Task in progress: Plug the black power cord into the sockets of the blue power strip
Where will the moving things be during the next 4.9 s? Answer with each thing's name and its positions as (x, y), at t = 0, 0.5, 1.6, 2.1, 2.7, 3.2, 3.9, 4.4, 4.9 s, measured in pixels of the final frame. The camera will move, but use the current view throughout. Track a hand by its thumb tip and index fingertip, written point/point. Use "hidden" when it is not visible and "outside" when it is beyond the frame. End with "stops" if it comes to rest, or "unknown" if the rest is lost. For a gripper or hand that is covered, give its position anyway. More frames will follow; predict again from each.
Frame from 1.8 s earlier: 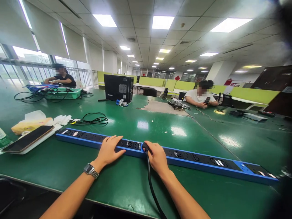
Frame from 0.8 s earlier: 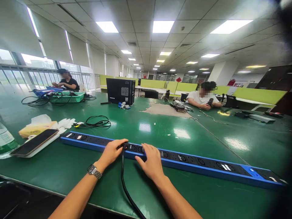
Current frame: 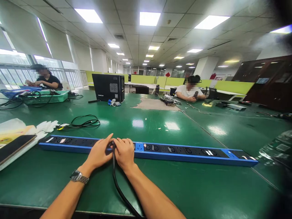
black power cord with plug: (115, 176) (170, 169) (177, 178) (143, 170) (141, 173) (224, 183) (221, 184) (170, 177) (175, 175)
left hand: (112, 150)/(114, 134) (115, 149)/(114, 133) (166, 151)/(170, 146) (141, 138)/(144, 133) (136, 153)/(140, 136) (138, 153)/(138, 134) (206, 151)/(207, 148) (164, 148)/(168, 143) (165, 151)/(168, 144)
right hand: (114, 147)/(113, 140) (156, 141)/(155, 135) (168, 155)/(170, 145) (164, 155)/(169, 145) (138, 150)/(139, 140) (199, 148)/(198, 143) (199, 159)/(203, 149) (192, 158)/(202, 147) (163, 155)/(166, 140)

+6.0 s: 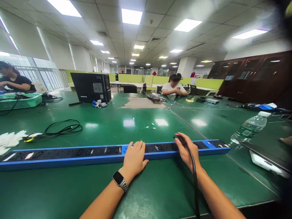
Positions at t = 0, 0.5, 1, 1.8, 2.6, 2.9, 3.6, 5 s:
black power cord with plug: (195, 172) (205, 173) (199, 165) (121, 179) (151, 168) (164, 173) (125, 173) (131, 174)
left hand: (148, 159)/(146, 144) (164, 156)/(161, 142) (184, 138)/(186, 134) (125, 150)/(130, 143) (124, 159)/(124, 139) (125, 158)/(124, 139) (119, 142)/(124, 133) (102, 160)/(97, 137)
right hand: (176, 138)/(176, 133) (181, 150)/(186, 138) unknown

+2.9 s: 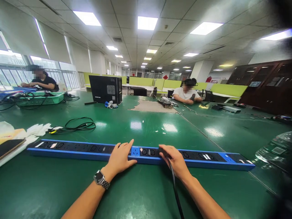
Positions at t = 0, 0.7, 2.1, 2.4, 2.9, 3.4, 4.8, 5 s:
black power cord with plug: (174, 181) (135, 174) (140, 177) (142, 175) (138, 176) (132, 174) (101, 180) (101, 179)
left hand: (135, 159)/(134, 140) (130, 142)/(135, 135) (112, 158)/(110, 136) (114, 156)/(112, 137) (117, 156)/(116, 139) (132, 143)/(132, 136) (111, 156)/(107, 136) (106, 156)/(107, 135)
right hand: (162, 153)/(159, 147) (161, 161)/(166, 148) (134, 149)/(133, 143) (135, 149)/(135, 143) (134, 152)/(132, 147) (139, 159)/(144, 146) (112, 155)/(116, 143) (107, 150)/(106, 145)

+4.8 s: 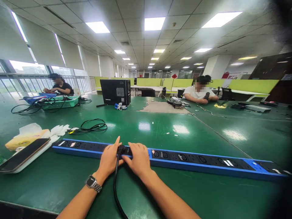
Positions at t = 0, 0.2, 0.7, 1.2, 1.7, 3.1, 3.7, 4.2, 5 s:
black power cord with plug: (115, 179) (115, 178) (193, 180) (187, 182) (183, 179) (120, 174) (249, 198) (247, 198) (221, 168)
left hand: (123, 157)/(120, 137) (118, 156)/(119, 137) (127, 158)/(122, 139) (156, 160)/(157, 149) (165, 148)/(170, 141) (117, 157)/(121, 146) (123, 158)/(121, 144) (145, 156)/(146, 146) (213, 136)/(210, 131)
right hand: (125, 156)/(128, 145) (120, 151)/(118, 146) (173, 152)/(171, 147) (173, 158)/(172, 150) (179, 166)/(179, 151) (119, 150)/(120, 148) (211, 155)/(210, 150) (212, 163)/(221, 153) (213, 166)/(220, 158)

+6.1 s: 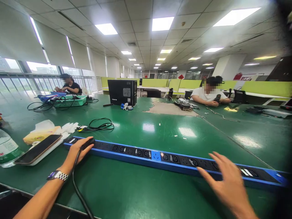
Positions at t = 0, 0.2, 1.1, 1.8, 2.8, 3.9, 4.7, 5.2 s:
black power cord with plug: (73, 175) (75, 175) (71, 166) (215, 187) (204, 186) (126, 180) (171, 179) (162, 181)
left hand: (93, 144)/(93, 138) (94, 147)/(92, 137) (92, 149)/(90, 145) (99, 143)/(93, 135) (189, 164)/(191, 157) (132, 153)/(135, 145) (133, 159)/(129, 145) (146, 162)/(146, 147)
right hand: (199, 168)/(205, 153) (144, 162)/(145, 149) (84, 139)/(86, 137) (191, 158)/(186, 151) (185, 171)/(185, 153) (178, 167)/(180, 152) (158, 152)/(156, 147) (157, 159)/(153, 148)

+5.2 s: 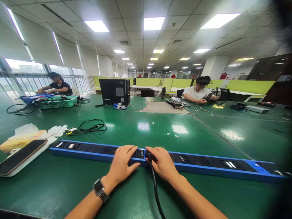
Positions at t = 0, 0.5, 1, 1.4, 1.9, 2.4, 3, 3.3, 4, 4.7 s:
black power cord with plug: (155, 181) (131, 175) (120, 178) (120, 178) (121, 179) (158, 180) (156, 182) (117, 179) stops
left hand: (138, 163)/(138, 147) (129, 147)/(128, 140) (124, 151)/(125, 145) (124, 151)/(125, 145) (122, 161)/(120, 138) (125, 161)/(123, 142) (151, 156)/(153, 148) (120, 147)/(119, 141) (122, 152)/(124, 145) (125, 161)/(119, 138)
right hand: (150, 159)/(145, 149) (147, 165)/(151, 148) (145, 161)/(148, 149) (139, 158)/(141, 148) (123, 157)/(120, 147) (149, 152)/(147, 147) (149, 167)/(153, 149) (147, 167)/(153, 149) (130, 157)/(132, 145) (122, 155)/(116, 147)

